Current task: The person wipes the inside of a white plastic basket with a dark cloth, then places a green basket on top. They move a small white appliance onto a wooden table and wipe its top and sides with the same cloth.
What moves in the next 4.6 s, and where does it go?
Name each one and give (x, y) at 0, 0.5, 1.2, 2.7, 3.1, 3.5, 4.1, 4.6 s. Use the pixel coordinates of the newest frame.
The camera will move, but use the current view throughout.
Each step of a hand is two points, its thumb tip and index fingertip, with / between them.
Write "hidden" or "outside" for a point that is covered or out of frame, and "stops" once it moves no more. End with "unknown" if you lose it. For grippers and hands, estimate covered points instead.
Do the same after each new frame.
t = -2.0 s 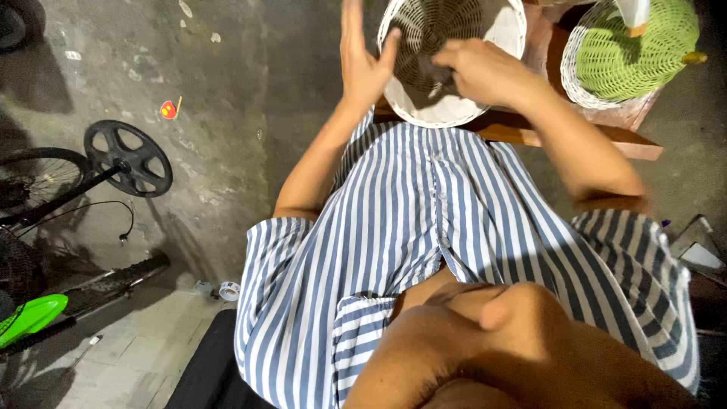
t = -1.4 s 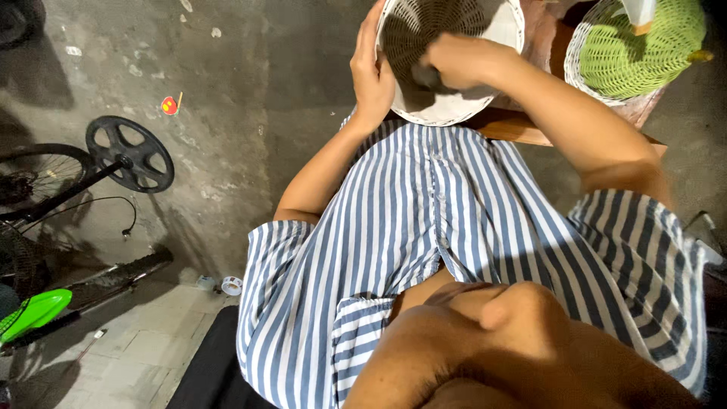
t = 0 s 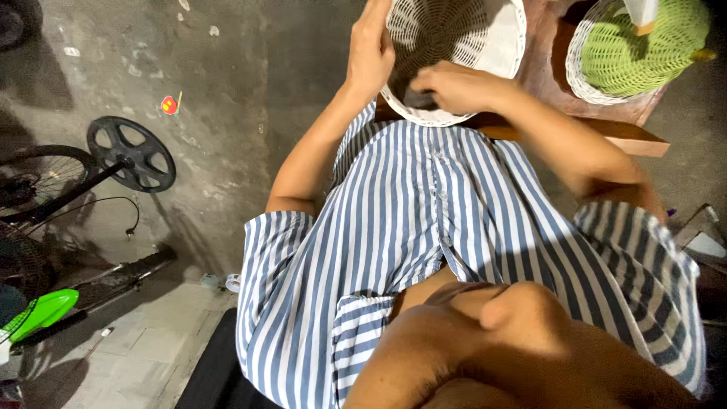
white woven basket: (452, 52) (460, 50) (450, 51) (451, 51) (450, 45) (446, 44) (440, 44) (434, 40)
dark cloth: (418, 97) (443, 61) (427, 74) (414, 52) (430, 90) (405, 80) (408, 92) (397, 76)
left hand: (378, 39)/outside (404, 68)/(347, 26) (376, 42)/(379, 6) (371, 54)/(377, 1) (373, 50)/outside (372, 50)/outside (377, 11)/outside (376, 62)/(350, 22)
right hand: (439, 98)/(416, 95) (461, 64)/(457, 53) (451, 68)/(429, 56) (433, 62)/(414, 48) (453, 78)/(422, 77) (419, 82)/(407, 80) (408, 122)/(410, 86) (391, 98)/(402, 77)

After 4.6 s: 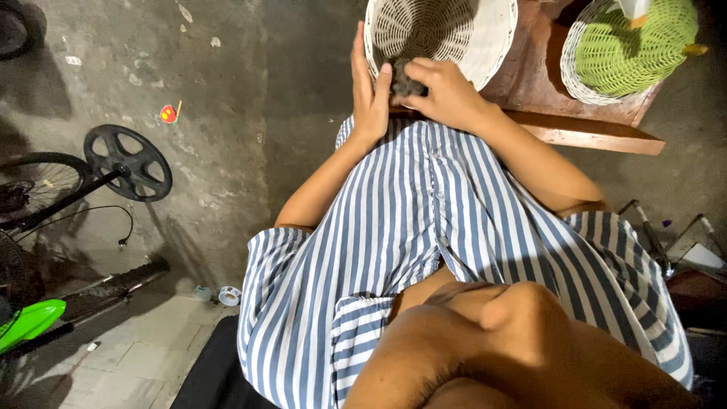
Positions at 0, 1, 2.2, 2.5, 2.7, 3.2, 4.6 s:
white woven basket: (441, 43) (449, 61) (451, 64) (444, 56) (443, 48) (438, 58) (444, 59)
dark cloth: (404, 78) (411, 104) (438, 110) (430, 104) (426, 94) (399, 34) (409, 94)
left hand: (384, 65)/(359, 25) (382, 71)/(378, 20) (376, 64)/(377, 13) (385, 21)/outside (388, 30)/outside (375, 38)/(366, 9) (375, 55)/(367, 16)
right hand: (398, 100)/(409, 79) (433, 102)/(424, 99) (460, 108)/(438, 105) (448, 122)/(437, 98) (426, 112)/(423, 86) (399, 52)/(404, 37) (430, 91)/(407, 90)

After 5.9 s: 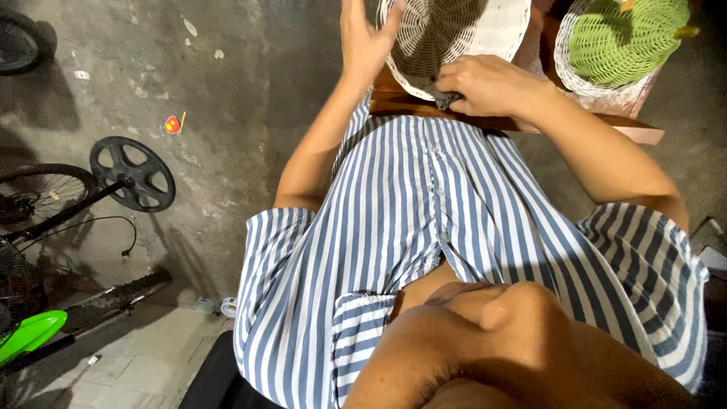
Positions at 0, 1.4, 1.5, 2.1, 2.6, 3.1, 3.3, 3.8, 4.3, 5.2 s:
white woven basket: (454, 41) (438, 50) (427, 52) (412, 32) (430, 40) (435, 23) (450, 30) (461, 37) (438, 31) (442, 32)
dark cloth: (444, 94) (461, 85) (496, 73) (535, 61) stops
left hand: (397, 13)/outside (367, 60)/(362, 11) (355, 59)/(351, 12) (404, 68)/(420, 57) (426, 103)/(401, 78) (407, 51)/(357, 4) (424, 58)/(369, 4) (416, 47)/(383, 10) (409, 13)/outside (394, 17)/outside
right hand: (456, 107)/(442, 90) (493, 86)/(462, 76) (521, 89)/(493, 66) (508, 38)/(486, 25) (494, 39)/(490, 13) (503, 30)/(497, 5) (521, 24)/outside (498, 29)/outside (453, 30)/outside (483, 44)/outside

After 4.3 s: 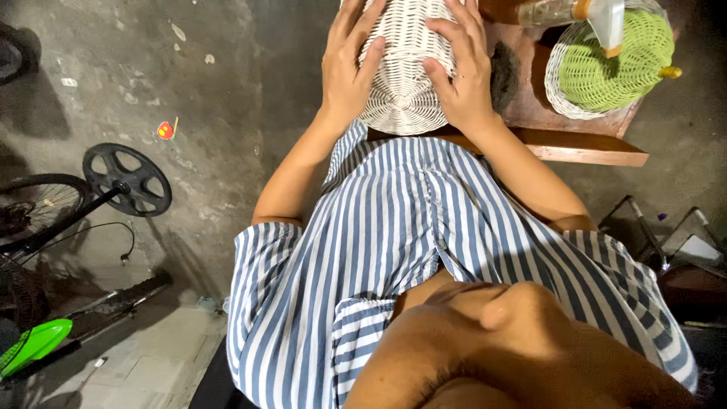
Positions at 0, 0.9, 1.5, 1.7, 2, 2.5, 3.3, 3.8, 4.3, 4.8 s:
white woven basket: (406, 62) (409, 61) (425, 73) (435, 59) (438, 56) (432, 51) (433, 50) (449, 54) (423, 93) (423, 93)
green woven basket lid with white rim: (610, 60) (610, 60) (610, 60) (610, 60) (610, 60) (610, 60) (610, 60) (610, 60) (610, 60) (602, 80)
left hand: (381, 39)/outside (366, 43)/(369, 7) (378, 114)/(321, 29) (399, 121)/(354, 47) (388, 92)/(353, 42) (385, 6)/outside (392, 16)/outside (393, 38)/outside (549, 143)/(581, 88) (590, 159)/(621, 106)
right hand: (425, 57)/(433, 24) (455, 70)/(457, 21) (506, 93)/(535, 22) (486, 91)/(522, 30) (477, 81)/(514, 27) (479, 33)/outside (485, 42)/(502, 11) (508, 33)/outside (591, 108)/(613, 88) (613, 102)/(643, 80)

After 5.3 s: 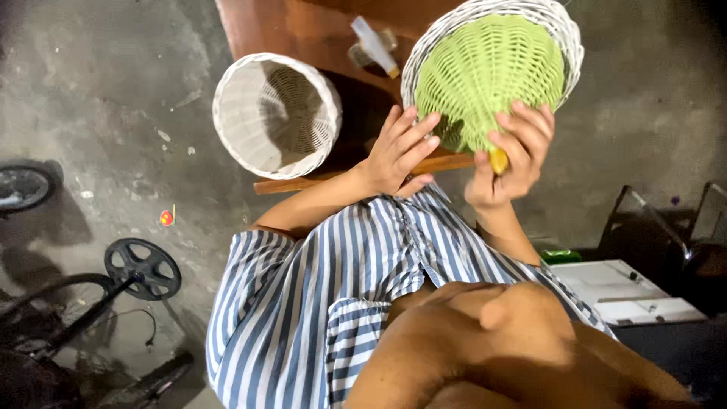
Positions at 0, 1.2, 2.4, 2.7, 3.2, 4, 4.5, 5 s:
white woven basket: (277, 116) (277, 116) (270, 111) (266, 114) (300, 108) (227, 66) outside outside
green woven basket lid with white rim: (492, 77) (250, 84) (260, 85) (263, 90) (304, 89) (231, 44) outside outside
left hand: (431, 176)/(434, 135) (247, 131)/(214, 105) (247, 124)/(220, 94) (236, 124)/(214, 91) (255, 121)/(241, 95) (169, 61)/(152, 30) outside outside
right hand: (478, 151)/(488, 134) (234, 92)/(236, 69) (240, 93)/(242, 64) (282, 106)/(271, 58) (360, 92)/(363, 65) (290, 67)/(299, 36) outside outside

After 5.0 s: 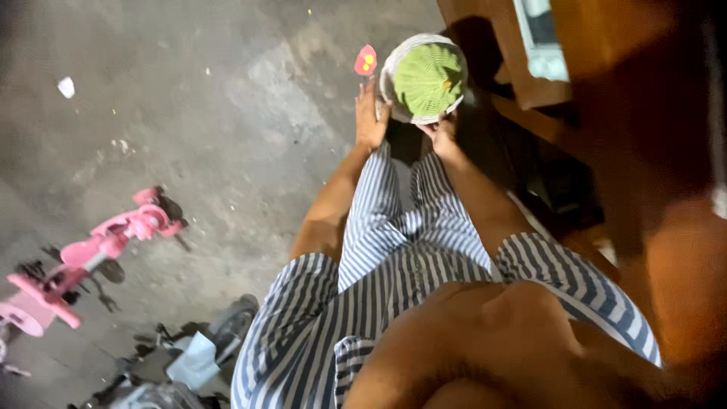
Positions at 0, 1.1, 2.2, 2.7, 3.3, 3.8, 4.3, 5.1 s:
white woven basket: (416, 86) outside outside stops
green woven basket lid with white rim: (426, 78) outside outside stops
small white toaster oven: (542, 40) (542, 40) (542, 40) outside outside outside outside outside
left hand: (395, 97)/(373, 68) outside outside outside outside outside outside (352, 32)/(331, 11)
right hand: (443, 89)/(446, 76) outside outside outside outside outside outside outside

